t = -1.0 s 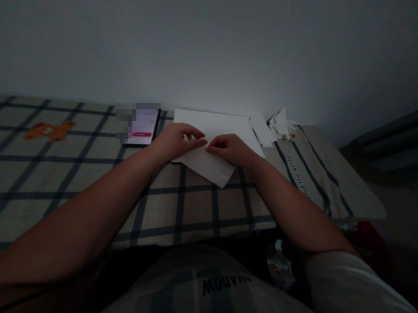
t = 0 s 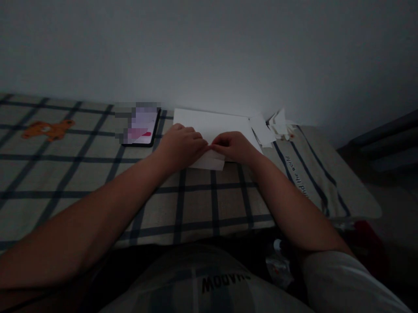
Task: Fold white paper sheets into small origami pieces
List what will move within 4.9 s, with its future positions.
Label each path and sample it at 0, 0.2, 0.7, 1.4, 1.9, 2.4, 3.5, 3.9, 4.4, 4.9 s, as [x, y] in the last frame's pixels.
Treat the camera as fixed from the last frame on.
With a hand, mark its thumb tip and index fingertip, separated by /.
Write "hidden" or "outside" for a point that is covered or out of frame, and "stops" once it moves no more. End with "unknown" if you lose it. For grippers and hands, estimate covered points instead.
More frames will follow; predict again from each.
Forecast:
small creased white paper sheet: [205, 159] [204, 158] [203, 152] [192, 137] [200, 138] [204, 135] [208, 149] [207, 151] [204, 151] [205, 154]
left hand: [206, 146]/[204, 148] [206, 147]/[204, 150] [202, 142]/[201, 143] [193, 127]/[189, 130] [199, 132]/[191, 131] [205, 135]/[198, 128] [208, 137]/[200, 141] [207, 132]/[200, 133] [207, 134]/[197, 134] [207, 137]/[197, 131]
right hand: [210, 148]/[212, 150] [210, 147]/[211, 150] [216, 141]/[218, 145] [214, 137]/[215, 139] [212, 143]/[213, 139] [207, 137]/[209, 141] [210, 132]/[210, 139] [210, 132]/[209, 142] [209, 136]/[205, 142] [209, 136]/[209, 141]

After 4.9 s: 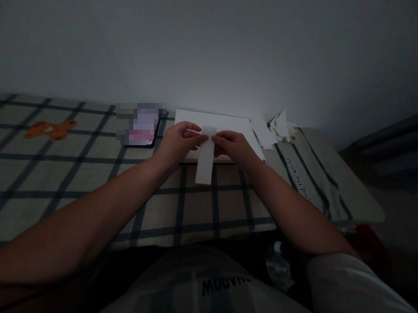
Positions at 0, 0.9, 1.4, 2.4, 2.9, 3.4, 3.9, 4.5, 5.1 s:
small creased white paper sheet: [206, 156] [205, 158] [207, 160] [213, 145] [210, 142] [211, 137] [211, 137] [208, 131] [210, 128]
left hand: [208, 138]/[199, 133] [207, 135]/[202, 136] [209, 137]/[204, 135] [209, 139]/[206, 140] [206, 135]/[204, 138] [208, 140]/[205, 142] [209, 141]/[206, 144] [207, 139]/[204, 141] [211, 144]/[206, 146]

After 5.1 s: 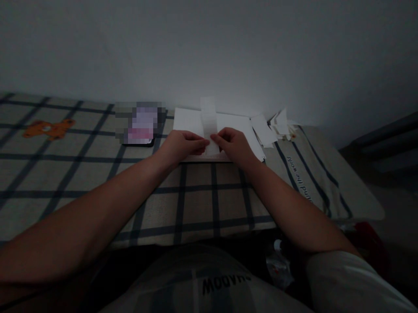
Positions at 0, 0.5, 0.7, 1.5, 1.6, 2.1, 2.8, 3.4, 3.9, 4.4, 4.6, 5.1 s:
small creased white paper sheet: [210, 126] [206, 122] [207, 120] [204, 114] [206, 115] [208, 123] [210, 128] [209, 134] [209, 139] [209, 145] [207, 148] [207, 152]
left hand: [211, 143]/[206, 145] [207, 139]/[203, 140] [207, 138]/[203, 139] [205, 133]/[201, 137] [205, 134]/[202, 137] [208, 140]/[201, 140] [208, 139]/[203, 139] stops

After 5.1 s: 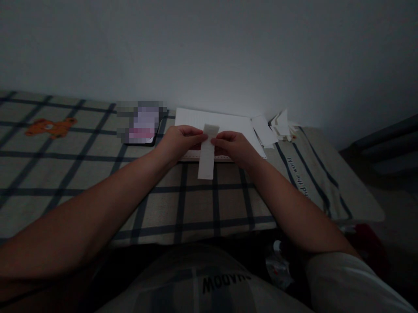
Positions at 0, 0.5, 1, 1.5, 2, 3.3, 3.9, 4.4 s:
small creased white paper sheet: [208, 152] [207, 156] [207, 160] [207, 156] [210, 150] [210, 129] [211, 122] [213, 119]

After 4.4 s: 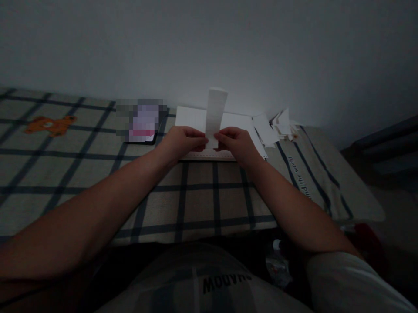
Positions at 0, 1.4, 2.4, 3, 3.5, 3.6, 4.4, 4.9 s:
small creased white paper sheet: [214, 117] [206, 127] [210, 130] [208, 132] [208, 126] [207, 125] [211, 123] [210, 135]
left hand: [210, 141]/[205, 139] [206, 131]/[199, 120] [212, 133]/[210, 126] [204, 130]/[205, 134] [191, 122]/[190, 124] [187, 119]/[185, 123] [188, 125]/[188, 122] [193, 118]/[200, 124]
right hand: [212, 134]/[217, 137] [211, 140]/[217, 145] [209, 136]/[212, 126] [214, 133]/[214, 132] [226, 129]/[230, 135] [229, 130]/[232, 135] [231, 129]/[233, 125] [230, 131]/[229, 129]

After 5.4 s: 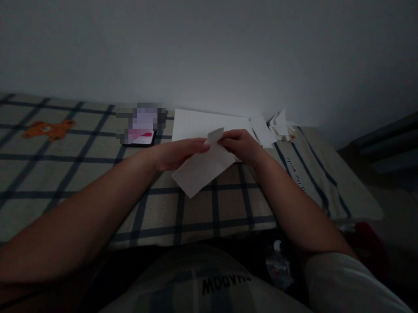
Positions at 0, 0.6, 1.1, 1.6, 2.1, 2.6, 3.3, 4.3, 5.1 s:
small creased white paper sheet: [202, 165] [201, 148] [205, 153] [206, 154] [205, 153] [206, 154] [209, 155] [206, 141] [206, 134]
right hand: [217, 143]/[214, 141] [222, 118]/[217, 135] [212, 136]/[217, 145] [213, 134]/[216, 145] [213, 133]/[215, 144] [212, 133]/[215, 145] [214, 134]/[216, 144] [211, 139]/[212, 144] [213, 136]/[214, 141]

